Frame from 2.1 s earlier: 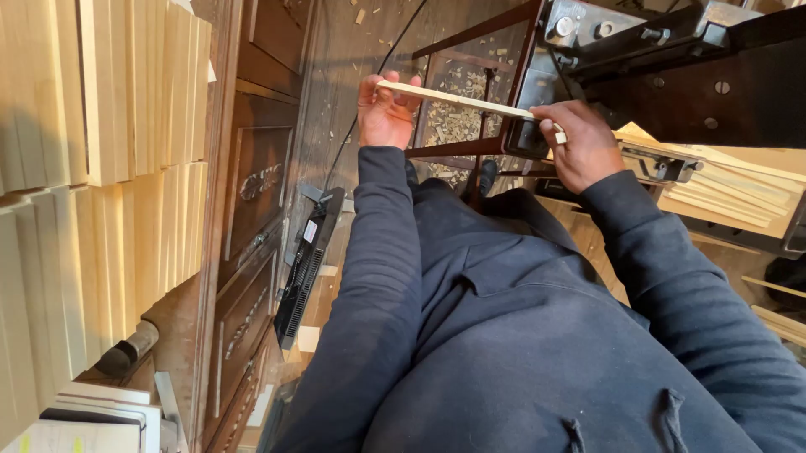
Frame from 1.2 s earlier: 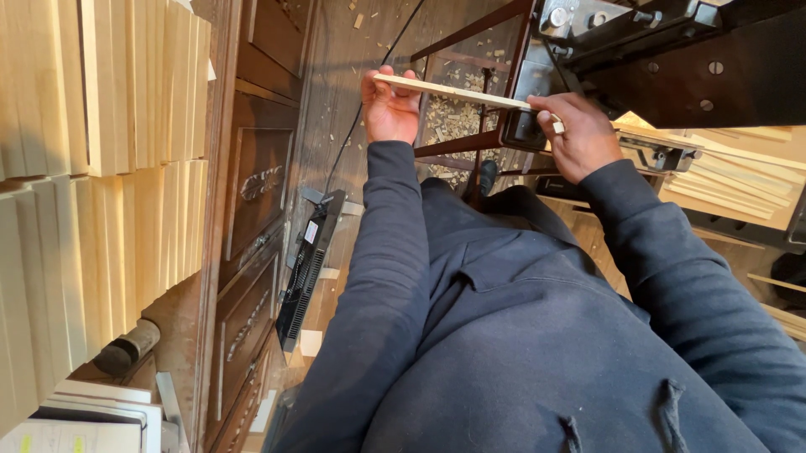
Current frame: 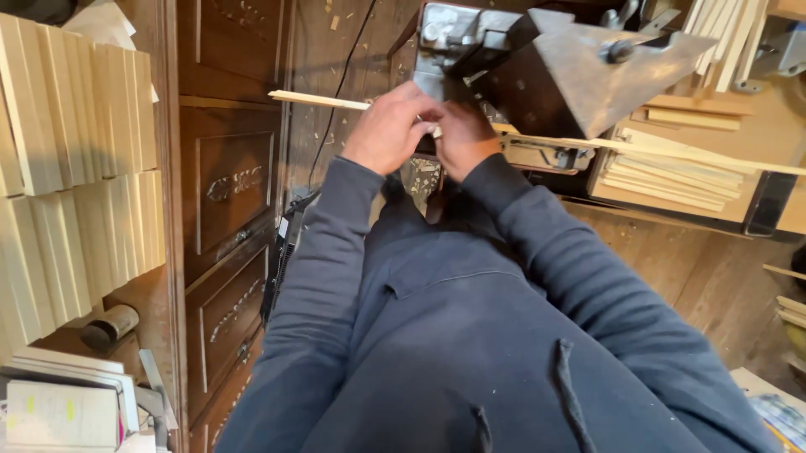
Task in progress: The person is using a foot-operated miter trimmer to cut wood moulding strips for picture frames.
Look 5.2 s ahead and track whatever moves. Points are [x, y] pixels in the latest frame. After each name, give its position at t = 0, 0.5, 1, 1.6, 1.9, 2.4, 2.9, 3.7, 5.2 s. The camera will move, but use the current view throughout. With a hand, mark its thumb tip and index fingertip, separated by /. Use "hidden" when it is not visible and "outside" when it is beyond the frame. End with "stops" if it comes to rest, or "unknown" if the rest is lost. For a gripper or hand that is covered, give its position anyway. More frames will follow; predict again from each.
long wood moulding strip: [523, 138] [596, 136] [607, 131] [471, 102] [471, 102] [471, 101] [464, 96] [468, 95] [362, 103]
small wood block: [436, 131] [447, 136] [438, 135] [409, 134] [407, 141] [408, 137] [408, 132] [417, 120] [408, 135]
thin wood spacer piece: hidden hidden [419, 81] [427, 70] [440, 90] [439, 93] [435, 95] hidden hidden
left hand: [425, 116]/[432, 106] [446, 123]/[452, 115] [396, 79]/[406, 71] [405, 71]/[407, 66] [420, 83]/[424, 79] [415, 90]/[426, 87] [408, 93]/[421, 92] [407, 92]/[412, 93] [269, 94]/[266, 83]
right hand: [438, 129]/[427, 115] [456, 132]/[451, 84] [432, 131]/[438, 109] [411, 129]/[427, 99] [409, 135]/[426, 97] [410, 132]/[425, 95] [412, 125]/[421, 89] [422, 120]/[423, 80] [394, 129]/[398, 109]

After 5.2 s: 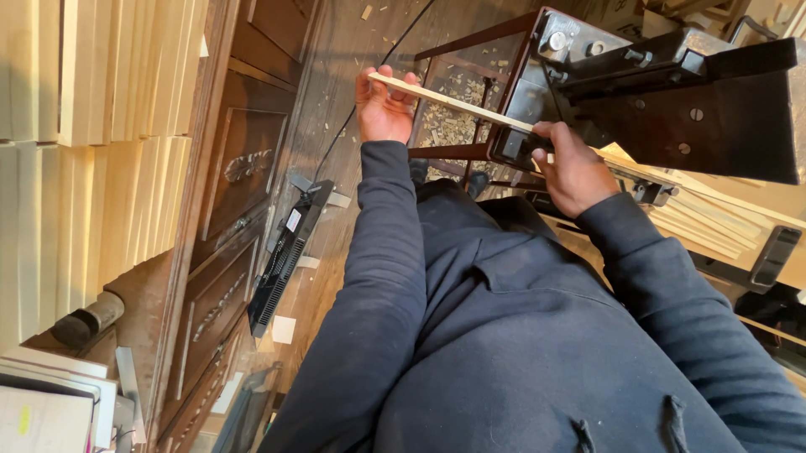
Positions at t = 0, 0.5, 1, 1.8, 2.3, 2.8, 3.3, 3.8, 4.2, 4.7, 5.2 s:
long wood moulding strip: [491, 116] [491, 116] [495, 113] [613, 139] [593, 139] [560, 151] [561, 152] [743, 192] [739, 190] [737, 191] [755, 185]
small wood block: [550, 159] [553, 159] [558, 156] [558, 153] [605, 206] hidden hidden hidden hidden hidden [695, 213]
thin wood spacer piece: hidden hidden hidden hidden [561, 126] [557, 133] [578, 139] hidden hidden hidden hidden
left hand: [374, 87]/[370, 74] [374, 84]/[370, 73] [375, 84]/[372, 73] [545, 124]/[539, 121] [545, 124]/[540, 119] [545, 132]/[539, 127] [567, 138]/[561, 132] [575, 143]/[568, 136] [572, 142]/[566, 135] [559, 142]/[553, 127] [569, 143]/[563, 129]
right hand: [536, 151]/[542, 130] [540, 152]/[545, 128] [546, 149]/[549, 127] [556, 150]/[564, 118] [592, 191]/[590, 170] [679, 202]/[667, 193] [688, 194]/[678, 184] [676, 192]/[667, 183] [679, 184]/[668, 177] [686, 183]/[674, 193] [693, 213]/[691, 213]

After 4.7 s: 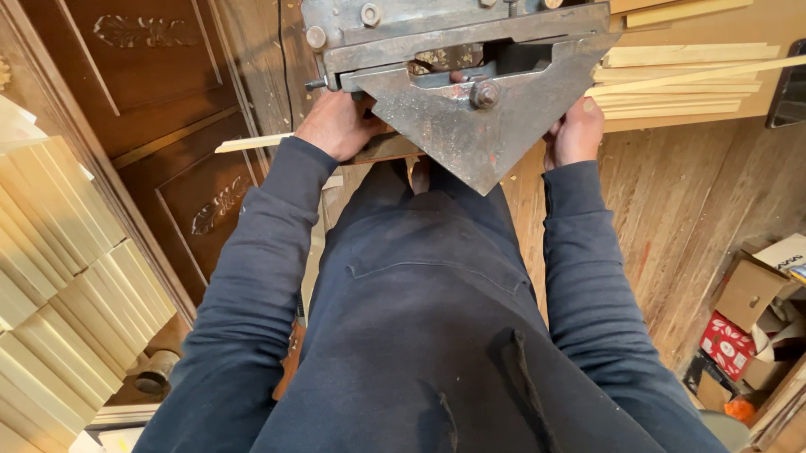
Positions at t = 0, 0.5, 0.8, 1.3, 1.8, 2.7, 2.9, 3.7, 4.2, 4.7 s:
long wood moulding strip: [617, 88] [616, 87] [624, 86] [616, 89] [610, 87] [598, 89] [596, 89] [600, 87] [609, 82] [607, 84]
small wood block: hidden [595, 119] [582, 96] hidden hidden hidden hidden hidden hidden hidden
right hand: [576, 85]/[564, 104] [591, 121]/[593, 119] [572, 104]/[579, 86] [523, 95]/[527, 73] [507, 111]/[515, 82] [486, 114]/[487, 93] [484, 113]/[489, 92] [485, 117]/[487, 89] [496, 120]/[499, 103] [492, 119]/[494, 104]

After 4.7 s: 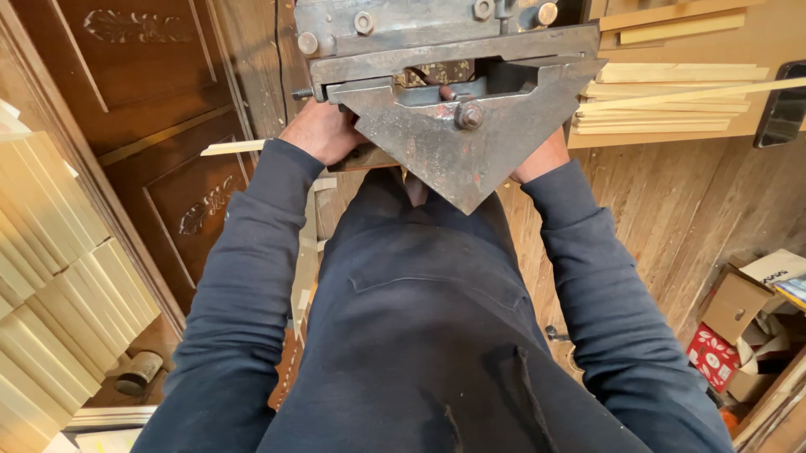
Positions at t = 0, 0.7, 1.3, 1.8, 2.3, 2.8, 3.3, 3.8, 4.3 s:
long wood moulding strip: [604, 106] [600, 108] [403, 128] [395, 130] [579, 102] [580, 107] [579, 106] [580, 106] [588, 105]
left hand: [375, 131]/[379, 105] [383, 135]/[383, 121] stops
right hand: [490, 135]/[492, 120] [484, 126]/[491, 105] [496, 142]/[502, 119] [490, 119]/[497, 102] [495, 124]/[495, 109] [495, 122]/[497, 104] [496, 121]/[495, 102] [494, 123]/[495, 100] [496, 123]/[498, 109]

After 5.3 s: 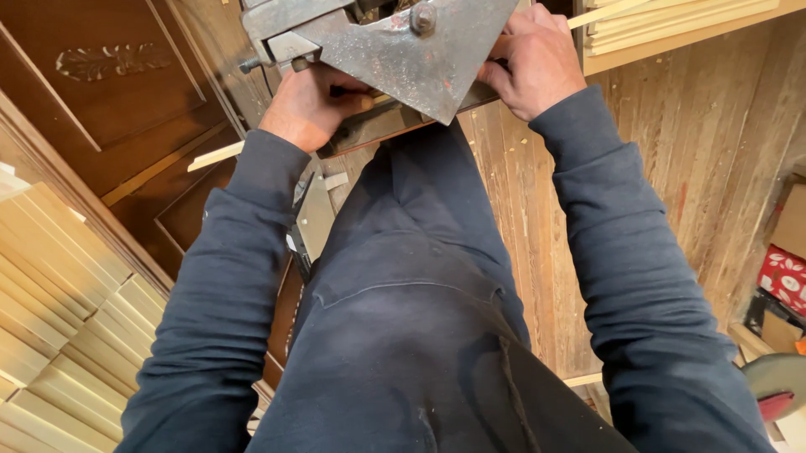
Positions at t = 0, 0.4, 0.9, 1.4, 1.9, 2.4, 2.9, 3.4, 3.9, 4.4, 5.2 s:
long wood moulding strip: [592, 16] [600, 21] [608, 21] [655, 5] [649, 10] outside outside outside outside stops
short mitered moulding piece: hidden hidden [229, 151] [229, 154] [234, 158] [235, 156] [246, 154] [246, 159] [250, 155] [254, 156] [246, 159]
left hand: [363, 104]/[363, 88] [366, 106]/[359, 91] [364, 106]/[359, 94] [364, 107]/[358, 92] [362, 116]/[361, 105] [362, 115]/[357, 101] [367, 114]/[368, 102] [355, 121]/[356, 106] [364, 116]/[360, 107] [370, 118]/[368, 107] [366, 121]/[362, 103]
right hand: [483, 71]/[482, 59] [488, 70]/[482, 48] [489, 71]/[481, 56] [483, 77]/[482, 45] [486, 89]/[483, 60] [494, 96]/[492, 54] [494, 71]/[481, 44] [499, 50]/[509, 35] [486, 117]/[487, 85] [445, 112]/[432, 97] [480, 74]/[454, 72]

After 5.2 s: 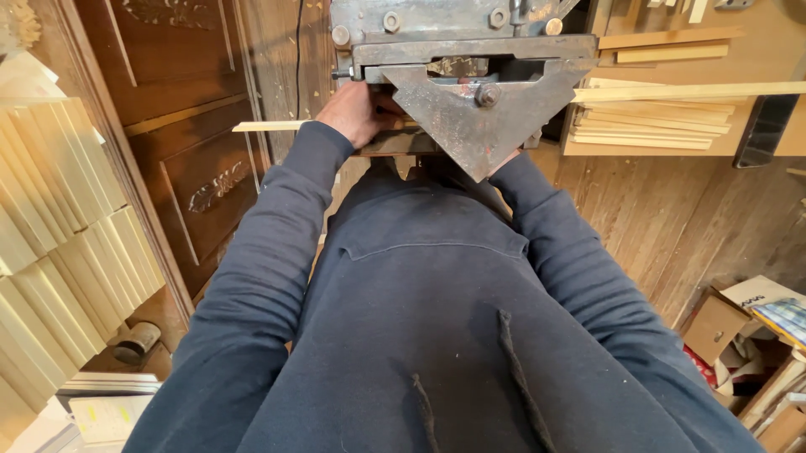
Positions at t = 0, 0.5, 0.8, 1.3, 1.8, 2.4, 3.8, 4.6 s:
short mitered moulding piece: [283, 126] [282, 128] [284, 128] [283, 128] [295, 122] [328, 119] [308, 129] [268, 129]
small wood block: hidden hidden hidden [434, 163] [414, 141] [412, 141] [401, 146] [391, 147]
left hand: [398, 124]/[398, 108] [399, 125]/[400, 114] [399, 124]/[400, 108] [401, 123]/[402, 106] [399, 117]/[397, 108] [243, 149]/[214, 118] [227, 140]/[220, 124] [364, 117]/[354, 108]
right hand: [492, 116]/[471, 108] [481, 125]/[465, 114] [494, 116]/[471, 107] [428, 165]/[431, 119] [406, 145]/[418, 106] [400, 149]/[409, 115] [390, 153]/[396, 116] [390, 157]/[402, 117]

